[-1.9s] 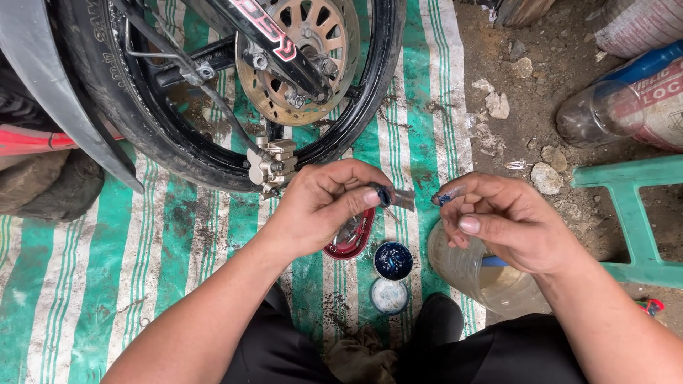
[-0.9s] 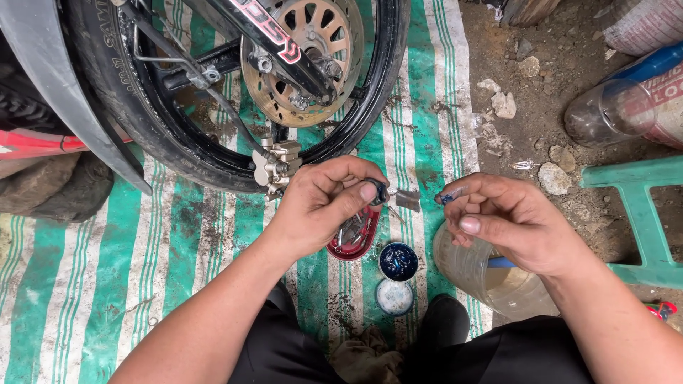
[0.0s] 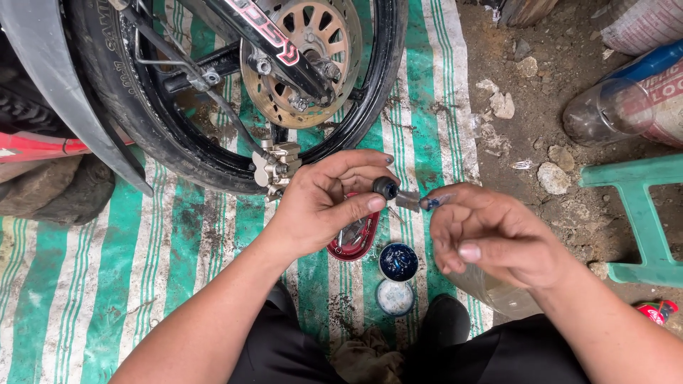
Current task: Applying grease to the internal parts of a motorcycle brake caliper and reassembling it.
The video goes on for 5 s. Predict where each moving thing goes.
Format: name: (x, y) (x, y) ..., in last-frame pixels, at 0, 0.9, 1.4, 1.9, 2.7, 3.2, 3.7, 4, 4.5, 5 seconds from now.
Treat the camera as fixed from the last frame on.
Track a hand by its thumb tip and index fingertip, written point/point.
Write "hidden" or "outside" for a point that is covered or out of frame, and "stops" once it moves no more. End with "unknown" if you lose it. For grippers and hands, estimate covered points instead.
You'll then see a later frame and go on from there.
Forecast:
small black rubber boot: (385, 189) (397, 200) (375, 186) (398, 191) (419, 192) (418, 190) (508, 272) (461, 371) (427, 358) (391, 310)
silver brake caliper: (276, 166) (276, 166) (276, 166) (276, 166) (282, 170) (289, 166) (297, 232) (311, 218) (335, 208) (342, 205)
left hand: (378, 206)/(386, 161) (392, 218)/(391, 164) (367, 203)/(378, 165) (390, 208)/(393, 158) (285, 145)/(236, 143) (275, 154)/(263, 152) (289, 180)/(327, 138) (303, 158)/(325, 139) (304, 179)/(313, 153) (306, 180)/(314, 157)
right hand: (464, 251)/(430, 205) (454, 266)/(413, 196) (467, 209)/(438, 180) (440, 189)/(435, 146) (428, 204)/(427, 147) (429, 197)/(423, 144) (522, 275)/(458, 177) (480, 376)/(405, 268) (440, 352)/(370, 256) (401, 321)/(373, 243)

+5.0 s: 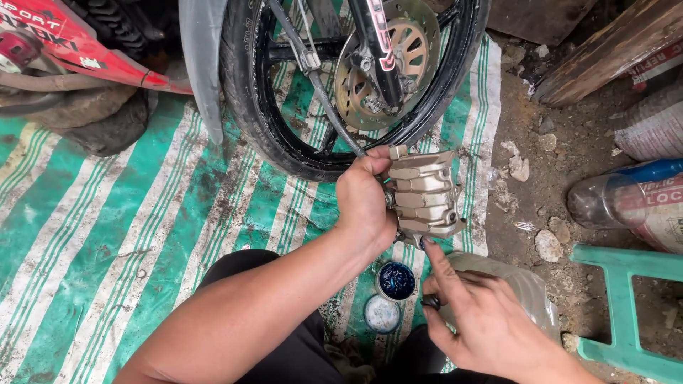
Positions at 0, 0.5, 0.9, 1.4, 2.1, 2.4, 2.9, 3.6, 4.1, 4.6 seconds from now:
small black rubber boot: (431, 302) (436, 310) (441, 317) (467, 310) (431, 275) (437, 279) (446, 286) (461, 304) (475, 320) (447, 278)
silver brake caliper: (424, 195) (427, 199) (415, 191) (413, 180) (421, 179) (426, 179) (421, 173) (433, 185) (424, 176) (434, 185)
left hand: (381, 167)/(394, 149) (384, 168)/(391, 153) (379, 164)/(391, 145) (374, 156)/(391, 139) (379, 155)/(393, 139) (382, 154)/(389, 137) (380, 150)/(393, 133) (392, 153)/(398, 138) (387, 143)/(422, 127) (395, 147)/(411, 129)
right hand: (434, 315)/(432, 238) (430, 293)/(434, 236) (443, 327)/(420, 273) (474, 302)/(433, 219) (431, 278)/(442, 214) (443, 270)/(446, 217) (453, 299)/(450, 223) (442, 311)/(441, 229) (475, 312)/(448, 245) (448, 287)/(450, 225)

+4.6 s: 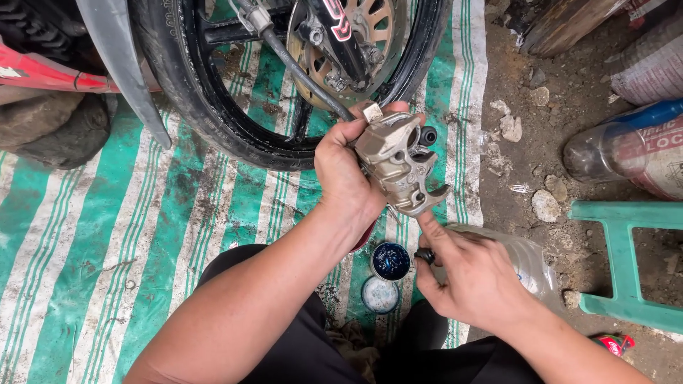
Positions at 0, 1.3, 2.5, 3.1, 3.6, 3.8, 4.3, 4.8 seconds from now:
small black rubber boot: (425, 256) (451, 211) (437, 215) (437, 219) (444, 232) (432, 220) stops
silver brake caliper: (398, 162) (435, 153) (433, 161) (435, 165) (427, 170) stops
left hand: (357, 126)/(372, 105) (375, 124)/(380, 115) (375, 125)/(384, 120) (377, 127)/(389, 121) stops
right hand: (427, 265)/(422, 202) (459, 233)/(497, 191) (453, 233)/(483, 211) (449, 235)/(481, 205) (459, 238)/(482, 201) (453, 226)/(471, 192) (446, 231)/(484, 205) (437, 237)/(483, 218)

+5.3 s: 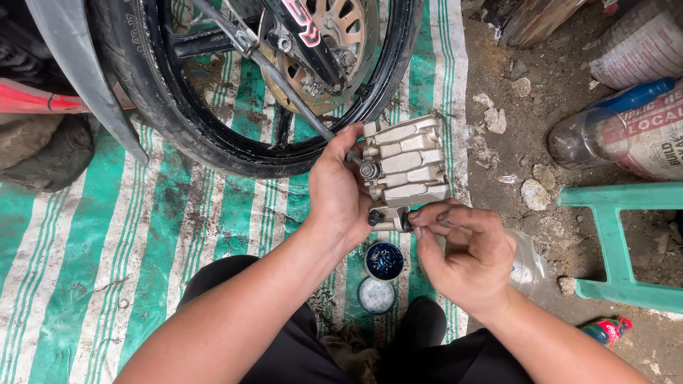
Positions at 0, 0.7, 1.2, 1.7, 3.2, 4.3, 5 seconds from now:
small black rubber boot: (409, 221) (424, 211) (433, 213) (438, 188) hidden hidden (418, 166)
silver brake caliper: (404, 167) (386, 158) (358, 175) (358, 176) (298, 238) (339, 213) (343, 200)
metal caliper bracket with two pins: hidden hidden hidden hidden (343, 214) (363, 185) (361, 176)
left hand: (343, 134)/(359, 130) (333, 126)/(350, 119) (341, 120)/(364, 109) (322, 137)/(339, 132) (294, 195)/(320, 193) (367, 193)/(365, 173) (372, 181)/(370, 169)
right hand: (419, 229)/(445, 220) (436, 221)/(461, 181) (450, 222)/(453, 176) (448, 194)/(450, 157) (340, 213)/(353, 209) (366, 193)/(356, 146) (413, 182)/(402, 129)

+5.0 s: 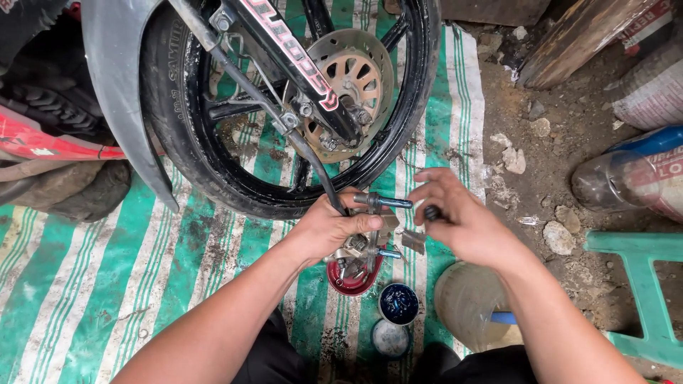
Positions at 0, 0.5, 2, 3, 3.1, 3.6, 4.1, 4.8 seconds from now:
small black rubber boot: (431, 213) (428, 218) (413, 213) (403, 220) (401, 223) (407, 230) (468, 206) (457, 176)
silver brake caliper: (357, 245) (354, 250) (351, 251) (354, 255) (355, 257) (359, 262) (376, 239) (352, 237)
metal caliper bracket with two pins: (376, 222) (377, 226) (374, 228) (373, 232) (376, 235) (380, 239) (455, 227) (477, 212)
left hand: (386, 228)/(384, 215) (384, 230)/(383, 217) (385, 235)/(381, 218) (383, 233)/(385, 221) (385, 234)/(389, 223) (392, 240)/(396, 226) (366, 208)/(364, 192) (320, 189)/(334, 198)
right hand: (427, 228)/(416, 177) (442, 225)/(441, 194) (423, 234)/(434, 193) (420, 225)/(412, 182) (405, 235)/(399, 185) (384, 240)/(383, 188) (459, 221)/(473, 175) (485, 204)/(491, 181)

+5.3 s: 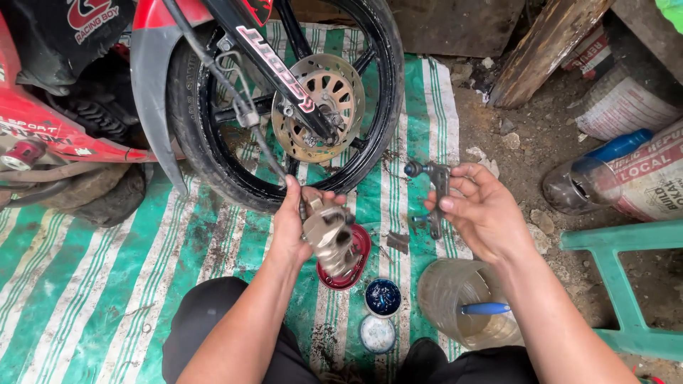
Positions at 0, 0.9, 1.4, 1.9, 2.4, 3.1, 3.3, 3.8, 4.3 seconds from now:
small black rubber boot: (413, 170) (378, 223) (354, 286) (338, 263) (326, 261) (313, 265) (305, 289) (305, 308) (308, 319)
silver brake caliper: (331, 237) (324, 238) (331, 212) (333, 213) (339, 213) (335, 216) (322, 238) (327, 260) (332, 267)
metal caliper bracket with two pins: (438, 198) (411, 246) (388, 276) (372, 258) (359, 256) (343, 266) (342, 283) (339, 313) (347, 314)
left hand: (284, 175)/(322, 194) (279, 170)/(306, 189) (276, 181)/(308, 181) (273, 181)/(308, 185) (277, 178)/(312, 185) (281, 177)/(314, 183) (279, 175)/(305, 191) (280, 180)/(308, 202) (291, 184)/(319, 208)
right hand: (443, 204)/(456, 173) (416, 276)/(429, 235) (406, 297)/(422, 272) (387, 281)/(409, 259) (376, 278)/(402, 262) (362, 289)/(376, 285) (358, 308)/(361, 312) (356, 327)/(366, 336) (367, 331)/(349, 322)

